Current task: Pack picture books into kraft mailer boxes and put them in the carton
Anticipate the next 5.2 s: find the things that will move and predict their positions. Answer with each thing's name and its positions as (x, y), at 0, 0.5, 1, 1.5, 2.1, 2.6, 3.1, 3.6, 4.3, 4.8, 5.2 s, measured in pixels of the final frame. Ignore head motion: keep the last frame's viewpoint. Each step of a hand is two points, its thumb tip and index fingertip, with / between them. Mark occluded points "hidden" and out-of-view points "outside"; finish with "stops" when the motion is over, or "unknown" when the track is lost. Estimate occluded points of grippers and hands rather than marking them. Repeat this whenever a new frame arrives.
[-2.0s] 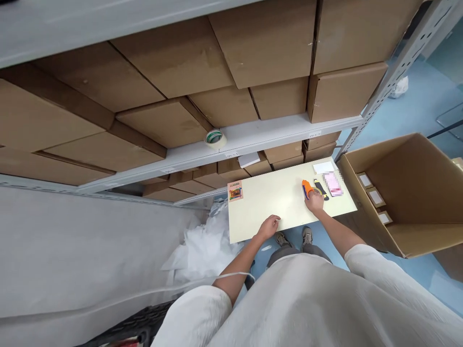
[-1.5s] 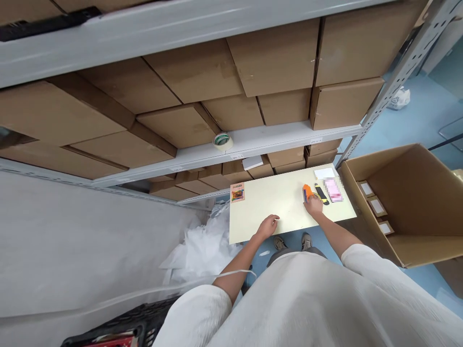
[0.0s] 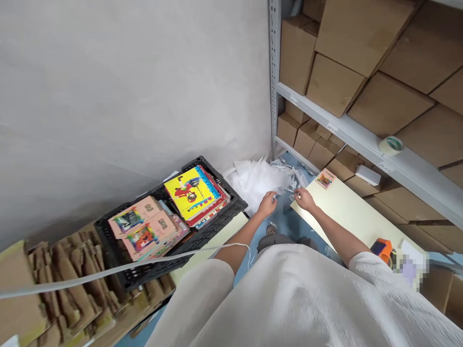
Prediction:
white foam wrapping sheet: hidden hidden hidden hidden (252, 185) (260, 168) (287, 161) (335, 164) (321, 202) stops
left hand: (275, 200)/(278, 193) (268, 196)/(269, 189) (265, 193)/(263, 188) (265, 194)/(262, 189) (260, 195)/(257, 190) (263, 178)/(260, 170) (274, 166)/(272, 160) (324, 177)/(330, 176) (319, 208)/(325, 209) (311, 203)/(317, 207) (307, 195)/(308, 194)
right hand: (296, 195)/(294, 193) (280, 183)/(277, 183) (270, 181)/(267, 181) (257, 178)/(255, 177) (252, 178)/(250, 176) (264, 166)/(262, 164) (295, 163)/(293, 161) (344, 187)/(342, 188) (338, 218)/(338, 201) (329, 213)/(328, 206) (340, 212)/(336, 209)

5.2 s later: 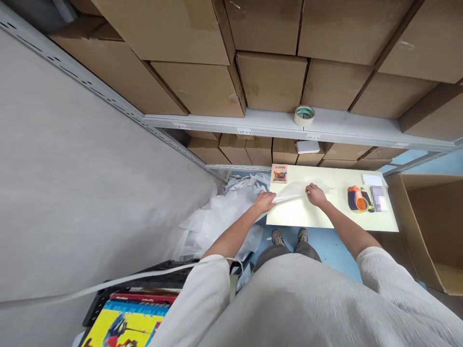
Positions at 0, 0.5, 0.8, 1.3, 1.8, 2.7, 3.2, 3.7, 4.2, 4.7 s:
small pink picture book: (279, 174) (279, 174) (279, 174) (279, 174) (279, 174) (291, 176) (308, 194) (309, 194) (309, 194) (308, 190)
left hand: (275, 203)/(275, 201) (264, 205)/(268, 205) (267, 209)/(265, 207) (278, 206)/(283, 197) (279, 215)/(283, 198) (279, 211)/(283, 198) (292, 206)/(296, 194) (300, 212)/(307, 200) (299, 213)/(305, 201) (303, 206)/(310, 198)
right hand: (310, 194)/(306, 193) (304, 207)/(303, 203) (304, 204)/(303, 202) (296, 208)/(295, 196) (284, 181)/(288, 180) (295, 181)/(299, 183) (317, 202)/(317, 202) (323, 201)/(326, 200) (320, 201)/(321, 199) (312, 203)/(308, 198)

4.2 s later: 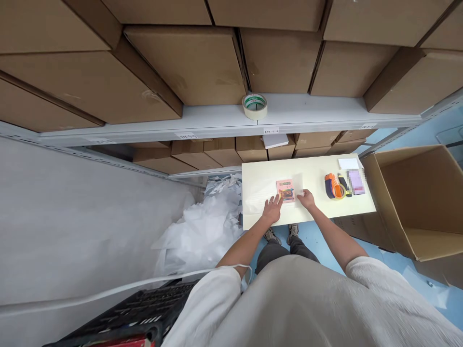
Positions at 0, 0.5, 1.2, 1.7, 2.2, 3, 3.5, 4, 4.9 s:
left hand: (277, 212)/(283, 198) (280, 205)/(287, 195) (290, 193)/(292, 192) (282, 193)/(280, 193) (278, 199)/(276, 192) (266, 209)/(268, 207) (269, 207)/(272, 204) (304, 198)/(308, 195) (313, 199)/(316, 196)
right hand: (298, 196)/(299, 193) (290, 199)/(286, 194) (295, 194)/(298, 193) (289, 197)/(287, 195) (291, 196)/(292, 194) (294, 202)/(291, 194) (302, 206)/(299, 199) (345, 198)/(343, 191) (347, 190)/(345, 186)

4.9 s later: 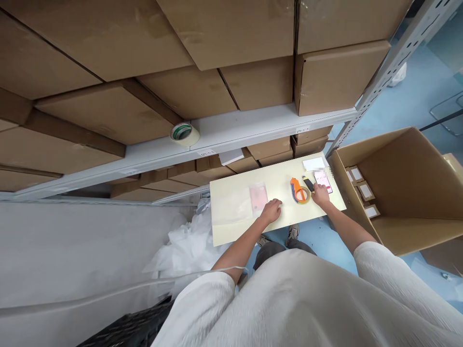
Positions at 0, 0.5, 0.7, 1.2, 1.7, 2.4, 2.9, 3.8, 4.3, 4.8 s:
black and yellow utility knife: (309, 185) (284, 186) (267, 195) (241, 207) (238, 203) (234, 204) (235, 215) (237, 236) (238, 239) (249, 203)
left hand: (278, 209)/(282, 204) (267, 210)/(271, 205) (251, 216)/(257, 210) (228, 216)/(233, 207) (234, 213)/(236, 197) (237, 214)/(237, 196) (235, 213)/(235, 197) (235, 224)/(236, 210) stops
right hand: (315, 193)/(314, 189) (289, 190)/(286, 188) (270, 201)/(269, 198) (242, 209)/(249, 216) (239, 208)/(242, 207) (235, 211)/(239, 208) (236, 222)/(239, 219) (239, 244)/(243, 238) (242, 244)/(245, 243) (247, 209)/(257, 205)

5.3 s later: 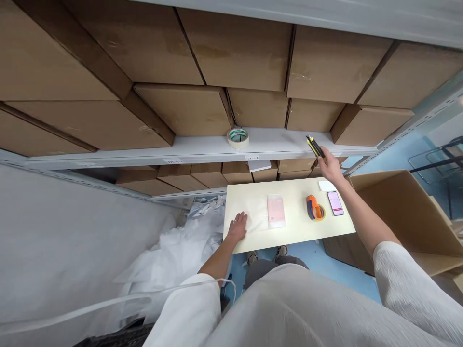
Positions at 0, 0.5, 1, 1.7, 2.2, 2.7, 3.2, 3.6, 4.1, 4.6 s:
black and yellow utility knife: (315, 147) (307, 138) (310, 141) stops
white foam offcut: (239, 220) (239, 220) (239, 220) (239, 220) (240, 217) (238, 217) (234, 233) (237, 233) (171, 260) (170, 262)
left hand: (243, 231)/(248, 215) (243, 230)/(248, 215) (245, 227)/(247, 215) (253, 214)/(250, 201) (249, 212)/(247, 201) (244, 212)/(245, 202) (240, 227)/(241, 214) (223, 234)/(226, 230) (152, 270)/(157, 260) (161, 273)/(146, 263)
right hand: (318, 157)/(316, 147) (315, 146)/(310, 135) (278, 196)/(270, 190) (256, 213)/(258, 201) (257, 213)/(261, 200) (251, 219)/(250, 210) (243, 226)/(240, 226) (244, 225)/(241, 225) (208, 241)/(205, 241) (215, 241)/(211, 242)

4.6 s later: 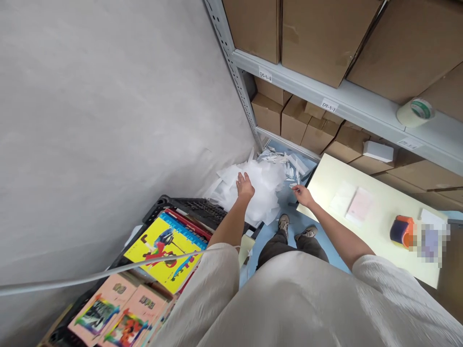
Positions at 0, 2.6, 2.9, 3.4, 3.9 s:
small pink picture book: (360, 204) (341, 195) (342, 194) (329, 179) (324, 171)
white foam wrapping sheet: (354, 202) (340, 196) (340, 197) (328, 181) (324, 172)
left hand: (252, 187)/(246, 173) (331, 197)/(331, 191) (330, 199)/(331, 193) (316, 186)/(320, 180) (314, 185)/(319, 178)
right hand: (296, 192)/(292, 190) (344, 203)/(343, 200) (342, 205)/(343, 203) (332, 189)/(332, 186) (329, 180)/(328, 176)

